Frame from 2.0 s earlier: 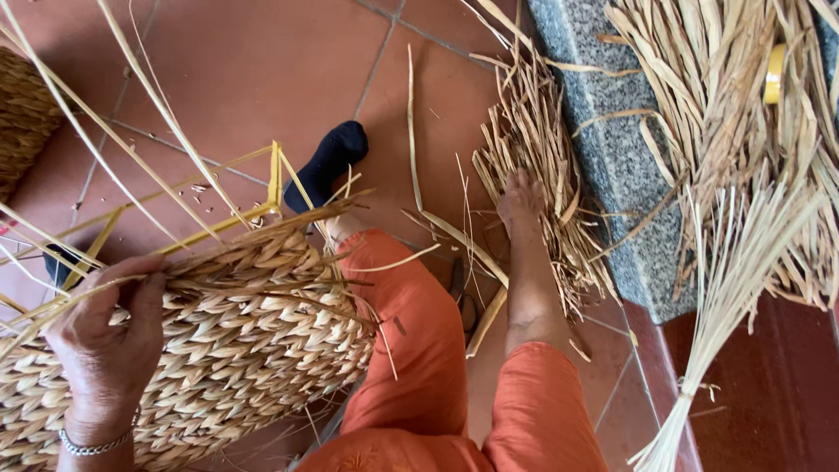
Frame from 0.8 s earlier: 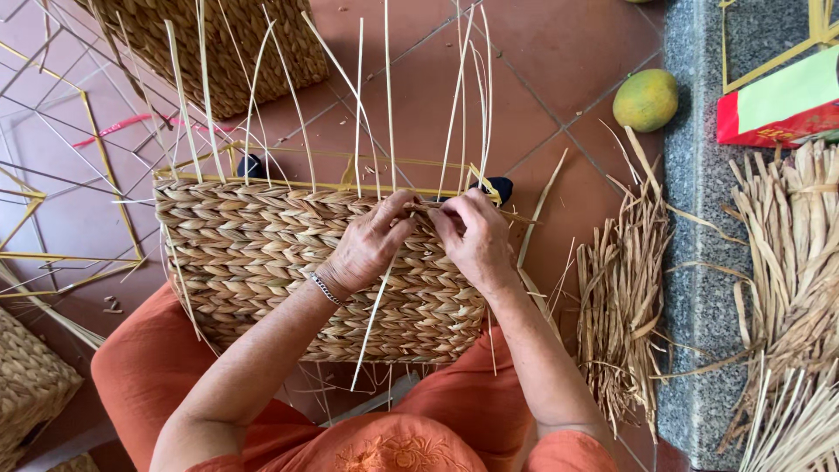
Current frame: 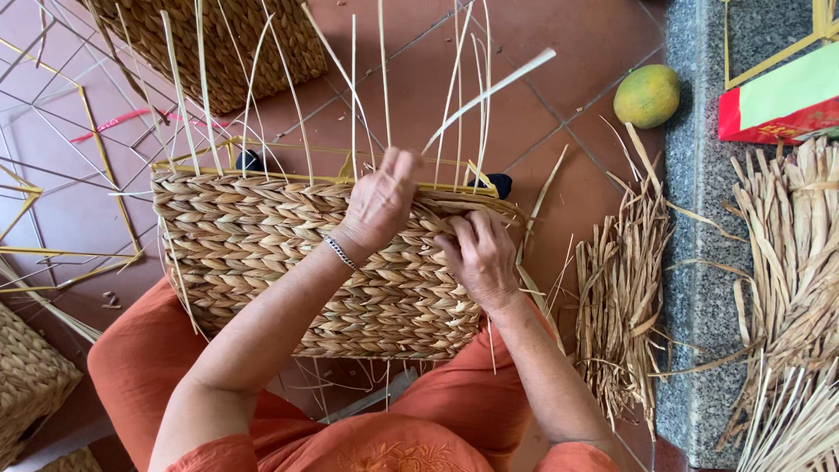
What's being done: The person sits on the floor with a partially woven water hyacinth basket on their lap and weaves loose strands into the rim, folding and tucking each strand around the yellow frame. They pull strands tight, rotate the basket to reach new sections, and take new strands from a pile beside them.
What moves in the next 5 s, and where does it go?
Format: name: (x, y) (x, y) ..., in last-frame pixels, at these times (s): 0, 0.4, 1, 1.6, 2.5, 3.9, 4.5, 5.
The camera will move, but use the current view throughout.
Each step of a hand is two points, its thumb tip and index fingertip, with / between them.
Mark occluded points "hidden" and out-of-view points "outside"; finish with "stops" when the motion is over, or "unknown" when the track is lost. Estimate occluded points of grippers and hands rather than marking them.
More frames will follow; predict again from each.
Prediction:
woven water hyacinth basket with yellow frame: (315, 265) (320, 264) (318, 265) (316, 271) (368, 287) (357, 271) (322, 268) (318, 265)
dried water hyacinth strand: hidden hidden hidden hidden hidden (587, 252) (466, 213) (455, 210)
left hand: (406, 180)/(413, 160) (424, 186)/(438, 176) (436, 197)/(433, 185) (422, 202)/(418, 200) (394, 217)/(388, 214) (413, 216)/(413, 208) (420, 224)/(423, 217) (417, 235)/(424, 224)
right hand: (438, 235)/(454, 222) (474, 221)/(478, 208) (478, 195)/(483, 188) (484, 222)/(497, 221) (630, 309)/(636, 300) (579, 243)/(591, 237) (473, 221)/(485, 217) (438, 203)/(463, 207)

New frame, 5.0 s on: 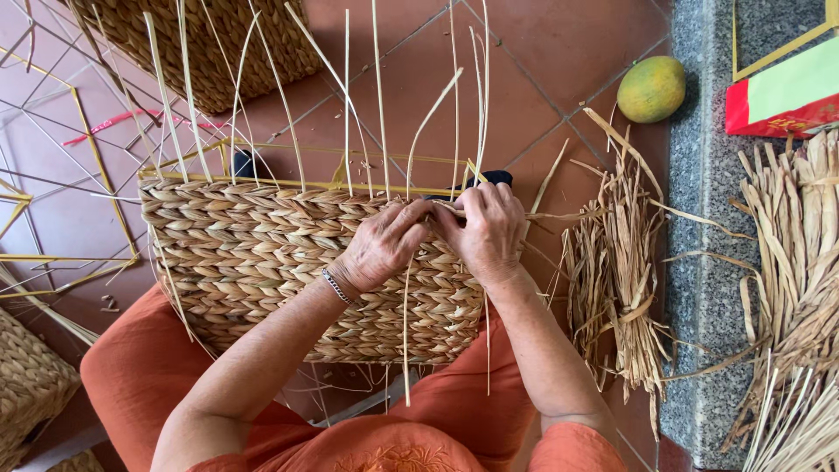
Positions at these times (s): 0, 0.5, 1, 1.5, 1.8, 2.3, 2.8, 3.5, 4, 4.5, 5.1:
dried water hyacinth strand: (452, 212) (472, 218) (485, 210) (490, 210) (491, 202) (496, 226) (486, 228) (499, 218) (491, 215) (503, 225) (519, 223)
left hand: (414, 238)/(420, 228) (422, 190)/(430, 150) (438, 207)/(456, 188) (465, 218)/(451, 206) (448, 216)/(444, 206) (445, 191)/(445, 158) (469, 191)/(474, 186) (484, 225)/(481, 212) (460, 210)/(458, 204) (469, 200)/(480, 193) (479, 221)/(484, 212)
right hand: (436, 206)/(461, 209) (457, 243)/(478, 226) (494, 207)/(492, 198) (498, 207)/(497, 203) (480, 203)/(498, 195) (497, 223)/(515, 218) (484, 244)/(493, 236) (508, 215)/(503, 206) (490, 211)/(506, 208) (496, 245)/(519, 224) (545, 228)/(546, 216)

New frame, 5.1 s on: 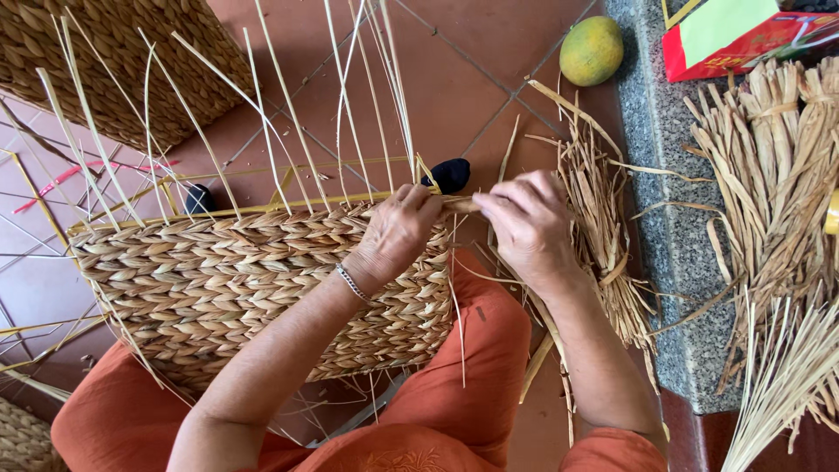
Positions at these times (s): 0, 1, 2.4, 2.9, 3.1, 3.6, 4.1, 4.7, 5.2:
dried water hyacinth strand: (465, 203) (447, 184) (470, 113) (468, 112) (486, 141) (454, 220) (461, 215) (462, 215) (475, 189)
left hand: (430, 209)/(433, 199) (424, 208)/(427, 190) (421, 220)/(415, 210) (391, 259)/(403, 229) (372, 272)/(380, 247) (351, 309)/(357, 291) (342, 304)/(347, 286) (340, 307)/(344, 287) (339, 311)/(342, 293)
right hand: (487, 203)/(484, 191) (449, 195)/(446, 191) (432, 197)/(417, 187) (432, 197)/(419, 194) (439, 197)/(428, 192) (450, 181)/(458, 177) (452, 183)/(448, 180) (472, 188)/(463, 180) (507, 170)/(508, 163)

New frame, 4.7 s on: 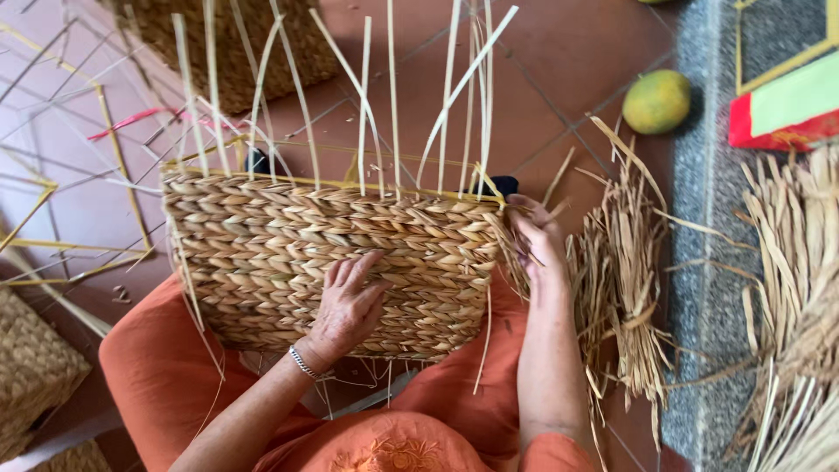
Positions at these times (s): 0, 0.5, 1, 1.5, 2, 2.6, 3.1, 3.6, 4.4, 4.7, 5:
dried water hyacinth strand: (509, 236) (525, 213) (517, 267) (506, 252) (519, 222) (455, 267) (366, 301) (382, 311) (443, 304) stops
left hand: (379, 299)/(389, 281) (378, 303)/(386, 286) (379, 300)/(388, 283) (377, 297)/(387, 280) (392, 285)/(399, 269) (481, 218)/(485, 217) (460, 206)/(471, 214) (466, 223)/(475, 224) (482, 192)/(491, 182) (481, 209)/(491, 198) (462, 197)/(460, 195)
right hand: (525, 213)/(517, 203) (560, 201)/(563, 195) (584, 224)/(568, 235) (497, 223)/(497, 204) (528, 222)/(527, 221) (476, 274)/(470, 272) (498, 228)/(497, 219) (506, 202)/(502, 200) (495, 194)/(486, 192) (506, 202)/(484, 203) (496, 205)/(483, 204)

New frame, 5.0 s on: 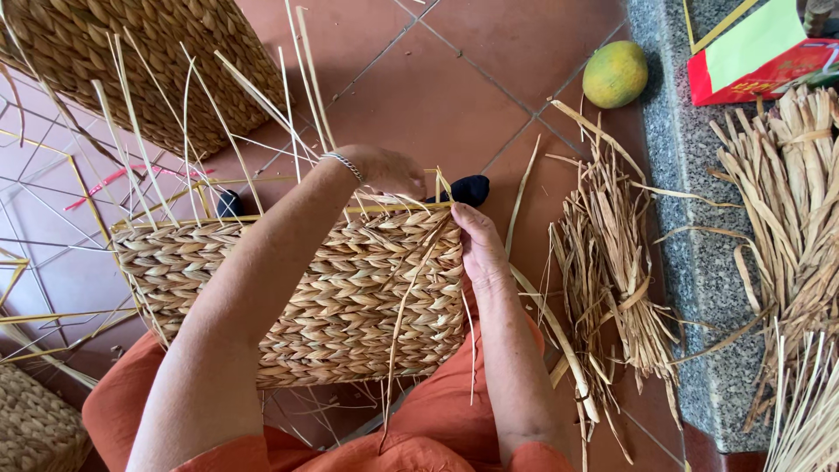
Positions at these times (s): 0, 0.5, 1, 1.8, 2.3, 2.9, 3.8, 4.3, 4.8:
dried water hyacinth strand: (404, 315) (404, 315) (404, 315) (404, 315) (404, 315) (404, 315) (430, 264) (380, 218) (383, 238)
left hand: (424, 202)/(425, 200) (412, 220)/(410, 214) (410, 223)/(411, 216) (403, 224)/(409, 214) (459, 189)/(458, 178) (434, 197)/(431, 189) (426, 300)/(436, 294) (350, 221)/(341, 232) (366, 255)/(356, 254)
right hand: (459, 204)/(447, 205) (459, 203)/(450, 204) (457, 201)/(443, 203) (455, 204)/(447, 203) (460, 199)/(444, 199) (458, 206)/(442, 204) (463, 206)/(450, 207) (460, 214)/(467, 199) (448, 228)/(438, 202)

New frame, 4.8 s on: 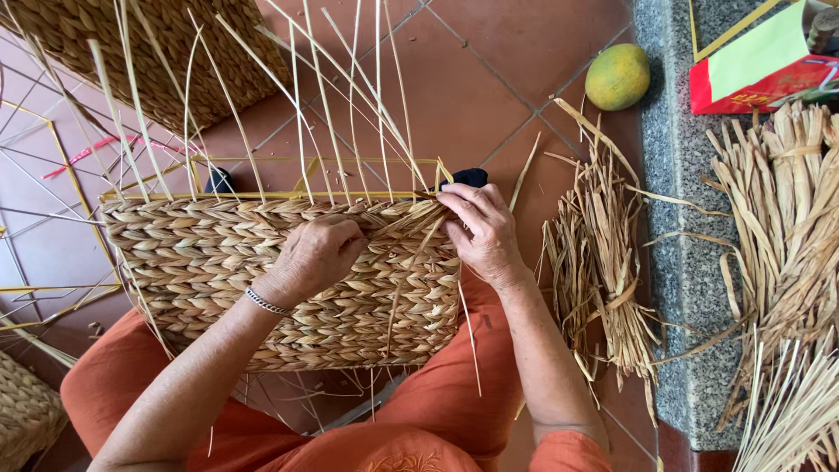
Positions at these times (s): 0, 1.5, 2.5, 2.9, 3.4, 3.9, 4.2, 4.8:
dried water hyacinth strand: (387, 226) (338, 159) (392, 222) (379, 225) (389, 203) (333, 173) (349, 181) (388, 224)
left hand: (363, 242)/(353, 241) (375, 221)/(382, 174) (367, 216)/(377, 210) (383, 252)/(381, 231) (359, 219)/(377, 200) (391, 209)/(397, 187) (418, 166)/(409, 151) (389, 231)/(404, 207)
right hand: (448, 220)/(441, 193) (441, 203)/(432, 194) (436, 183)/(445, 179) (432, 184)/(424, 182) (428, 197)/(427, 187) (431, 194)/(429, 184) (439, 193)/(436, 181) (424, 198)/(419, 193)

